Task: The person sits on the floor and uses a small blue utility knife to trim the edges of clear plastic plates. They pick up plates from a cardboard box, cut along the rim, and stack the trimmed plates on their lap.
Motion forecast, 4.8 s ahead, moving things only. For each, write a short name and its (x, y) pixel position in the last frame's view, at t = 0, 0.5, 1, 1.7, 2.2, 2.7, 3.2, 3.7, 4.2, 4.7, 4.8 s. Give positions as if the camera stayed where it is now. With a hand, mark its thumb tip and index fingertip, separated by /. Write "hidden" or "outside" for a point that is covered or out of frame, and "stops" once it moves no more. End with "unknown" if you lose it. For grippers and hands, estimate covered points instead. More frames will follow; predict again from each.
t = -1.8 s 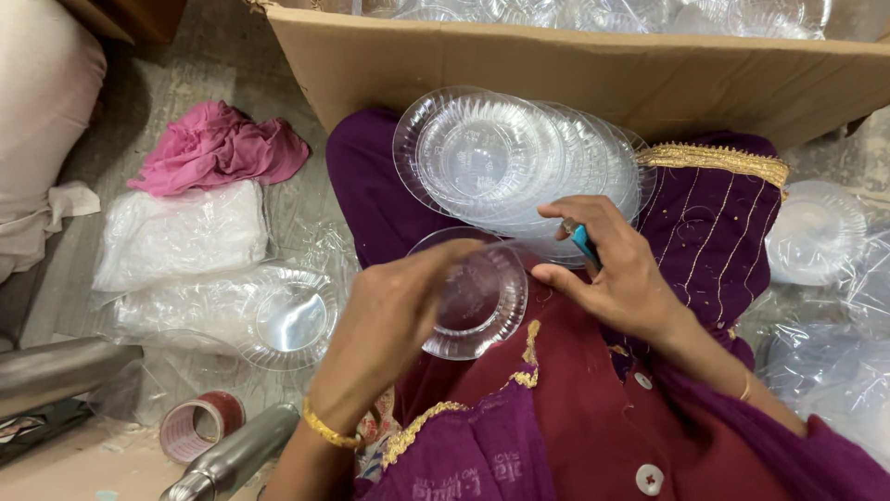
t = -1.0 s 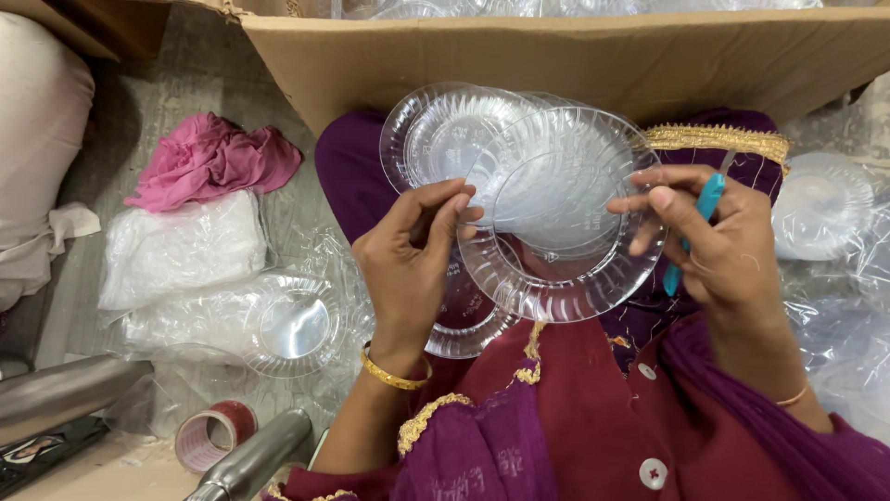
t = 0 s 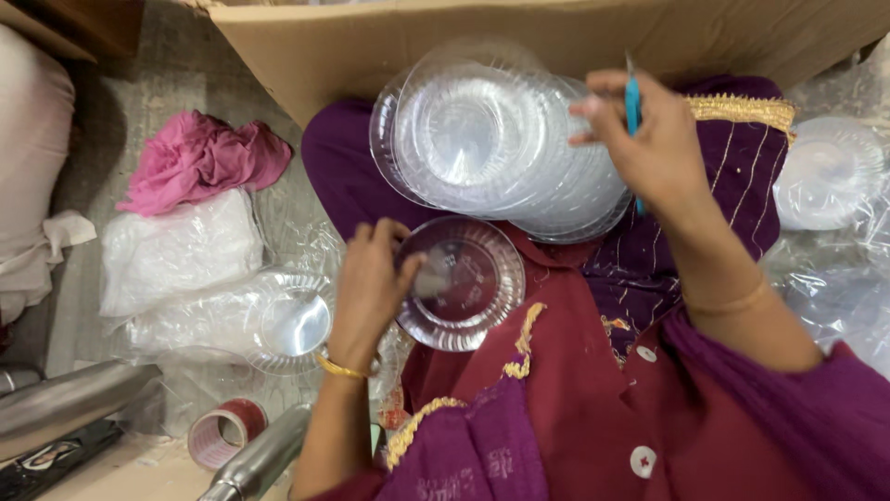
small blue utility knife: (634, 125) (594, 239) (708, 186) (714, 228) (739, 225) (725, 231) (705, 227) (744, 208) (708, 214) (739, 200) (735, 203)
clear plastic plate: (480, 122) (453, 140) stops
clear plastic plate: (459, 283) (498, 268) (569, 175) (573, 140) (633, 141) (629, 143) (622, 134) (640, 128) (618, 133) (634, 125) (636, 130)
left hand: (418, 247)/(400, 234) (461, 257)/(459, 245) (405, 257)/(395, 246) (544, 197)/(543, 152) (604, 198)/(599, 150) (606, 193)/(599, 149) (609, 184)/(599, 138) (618, 186)/(609, 135) (606, 185)/(594, 139) (617, 191)/(604, 139) (619, 191)/(606, 140)
right hand: (594, 102)/(595, 86) (550, 258)/(543, 232) (653, 156)/(644, 163) (719, 215)/(693, 186) (668, 286)/(702, 193) (668, 264)/(689, 203) (670, 241)/(678, 192) (685, 253)/(709, 182) (666, 236)/(675, 185) (692, 248)/(708, 189) (695, 248)/(699, 185)

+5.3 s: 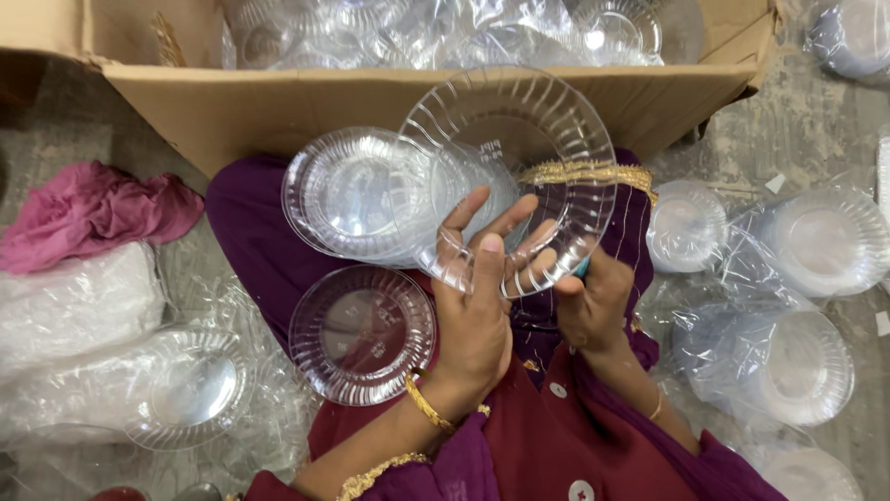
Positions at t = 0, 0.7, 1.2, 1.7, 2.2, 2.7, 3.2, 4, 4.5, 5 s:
small blue utility knife: (581, 267) (640, 246) (618, 261) (665, 249) (659, 250) (620, 264) (602, 275) (631, 228) (600, 246) (630, 224)
clear plastic plate: (503, 182) (535, 219) (492, 151) (546, 165) (537, 175) (507, 175) (503, 173) (514, 173) (503, 173) (514, 178)
left hand: (493, 238)/(484, 193) (490, 253)/(495, 210) (505, 228)/(511, 179) (551, 251)/(549, 201) (549, 250)/(550, 205) (536, 241)/(531, 197) (534, 231)/(529, 190) (520, 233)/(539, 208) (511, 230)/(531, 207) (523, 236)/(544, 215)
right hand: (572, 280)/(564, 248) (628, 216)/(625, 210) (633, 235)/(609, 220) (620, 331)/(648, 250) (612, 305)/(644, 250) (588, 302)/(603, 251) (548, 294)/(600, 229) (586, 291)/(607, 220) (572, 274)/(576, 219) (586, 277)/(607, 210)

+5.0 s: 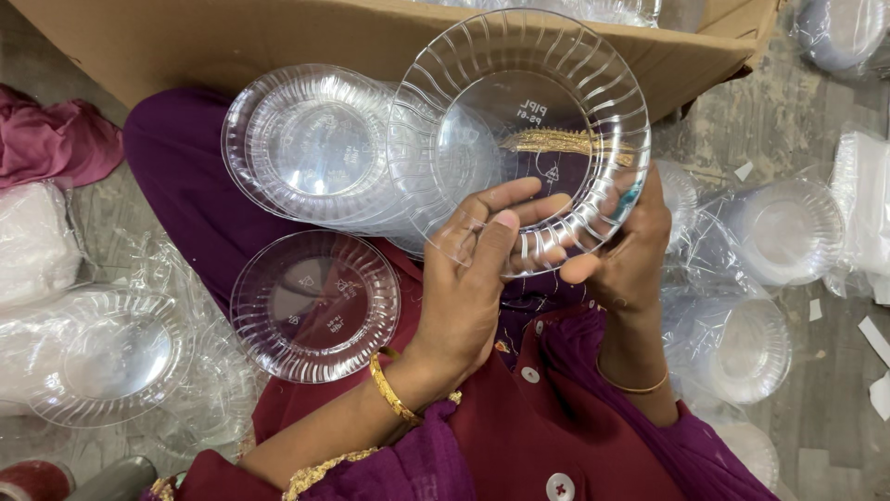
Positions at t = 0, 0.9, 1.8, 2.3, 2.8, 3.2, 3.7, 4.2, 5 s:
small blue utility knife: (624, 206) (605, 219) (575, 230) (479, 212) (466, 240) (494, 256) (524, 295) (521, 315) (533, 349)
clear plastic plate: (519, 143) (504, 134) (477, 141) (330, 147) stops
clear plastic plate: (316, 306) (316, 306) (316, 306) (316, 306) (353, 308) (379, 258) (398, 404) (421, 405) (419, 409)
left hand: (509, 212)/(532, 188) (506, 205)/(525, 175) (311, 201)/(326, 173) (260, 277)/(255, 260) (267, 268)/(260, 214) (259, 264)/(253, 218) (414, 272)/(432, 273) (489, 301)/(484, 329) (485, 307)/(479, 325)
right hand: (574, 262)/(598, 188) (572, 251)/(584, 205) (545, 187)/(549, 178) (438, 212)/(452, 182) (423, 240)/(417, 239) (457, 225)/(446, 232) (536, 300)/(498, 300) (538, 313)/(508, 333) (541, 347)/(533, 381)

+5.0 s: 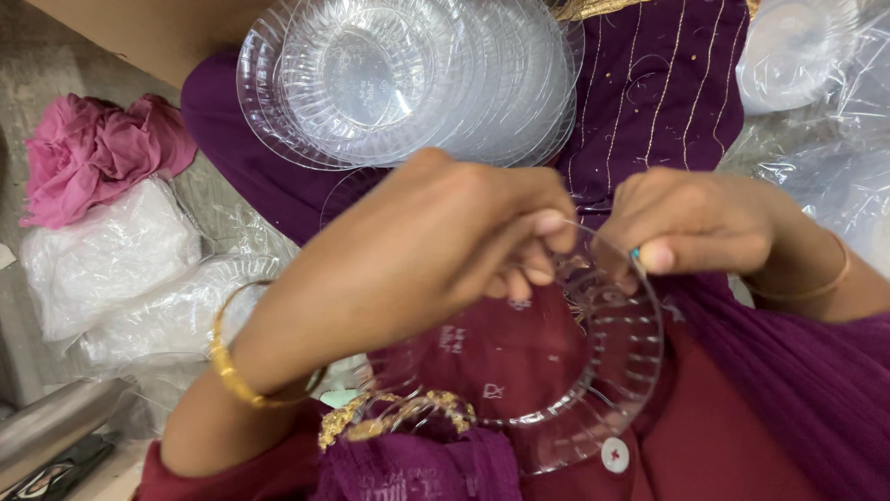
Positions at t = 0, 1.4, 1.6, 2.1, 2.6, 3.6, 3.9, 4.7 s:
small blue utility knife: (636, 257) (617, 210) (625, 218) (642, 242) (646, 261) (710, 129) (722, 115) (674, 167)
clear plastic plate: (515, 345) (508, 345) (508, 347) (504, 349) (495, 349) (568, 148) (601, 77) (535, 277)
left hand: (573, 223)/(569, 244) (552, 192)/(544, 229) (552, 195)/(544, 232) (534, 202)/(535, 231) (526, 214)/(528, 228) (470, 104)/(479, 11) (480, 146)/(448, 42) (474, 149)/(502, 148)
right hand: (646, 255)/(638, 291) (729, 379)/(580, 224) (725, 376)/(591, 223) (711, 394)/(618, 221) (686, 378)/(643, 261) (674, 79)/(660, 79) (694, 47)/(693, 44) (695, 293)/(658, 189)

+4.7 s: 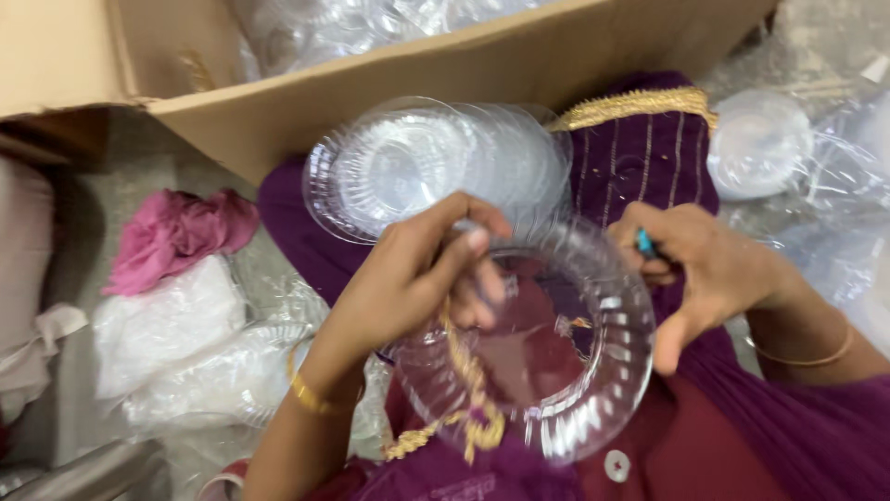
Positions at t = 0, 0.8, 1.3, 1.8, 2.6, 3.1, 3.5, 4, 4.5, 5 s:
small blue utility knife: (645, 245) (648, 307) (650, 337) (652, 334) (576, 106) (560, 192) (598, 196) (735, 175) (678, 198) (688, 219)
clear plastic plate: (524, 334) (534, 402) (523, 417) (513, 409) (447, 147) (386, 169) (386, 169) (412, 173) (443, 148) (443, 148)
clear plastic plate: (411, 304) (411, 304) (411, 304) (411, 304) (411, 304) (441, 306) (490, 223) (611, 180) (561, 152) (555, 149)
left hand: (473, 230)/(496, 230) (502, 298)/(522, 293) (481, 323)/(501, 314) (454, 307)/(476, 292) (267, 377)/(246, 358) (391, 300)/(391, 289) (425, 211)/(421, 180) (406, 225)/(397, 192) (472, 222)/(492, 143) (524, 217)/(502, 151)
right hand: (676, 356)/(636, 264) (725, 444)/(629, 283) (673, 422)/(625, 327) (649, 391)/(637, 342) (547, 86)/(551, 75) (522, 212)/(515, 187) (553, 200)/(550, 189) (694, 142)/(689, 144) (642, 164)/(641, 141) (711, 185)/(696, 139)

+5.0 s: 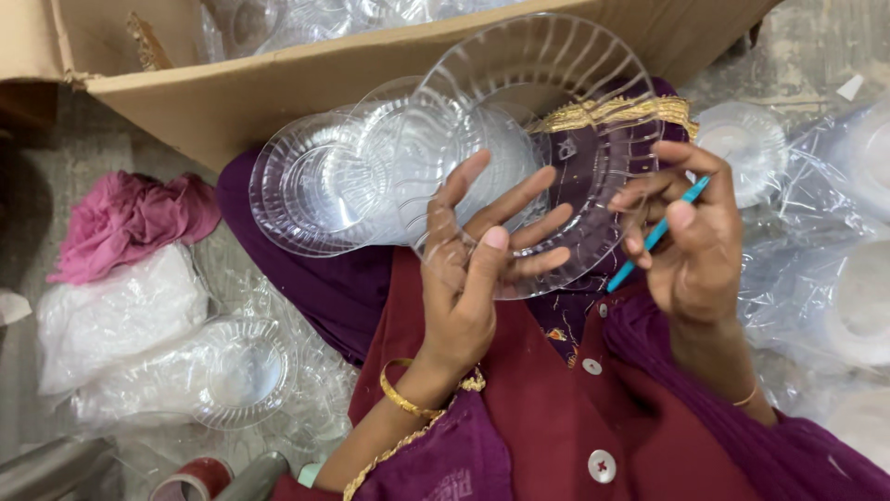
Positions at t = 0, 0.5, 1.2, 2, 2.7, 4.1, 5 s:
small blue utility knife: (659, 232) (680, 223) (692, 298) (674, 300) (678, 339) (628, 339) (617, 273)
clear plastic plate: (531, 156) (571, 172) (525, 376) (545, 397) (525, 399) (476, 401) (496, 354)
left hand: (497, 225)/(478, 155) (516, 232)/(491, 157) (540, 243)/(554, 260) (614, 265)/(584, 302) (571, 272)/(549, 305) (459, 268)/(474, 296) (466, 231)/(485, 242)
right hand: (683, 200)/(671, 152) (640, 192)/(646, 165) (707, 399)/(657, 306) (748, 436)/(640, 273) (705, 429)/(659, 340) (653, 475)/(619, 339) (589, 283)/(582, 248)

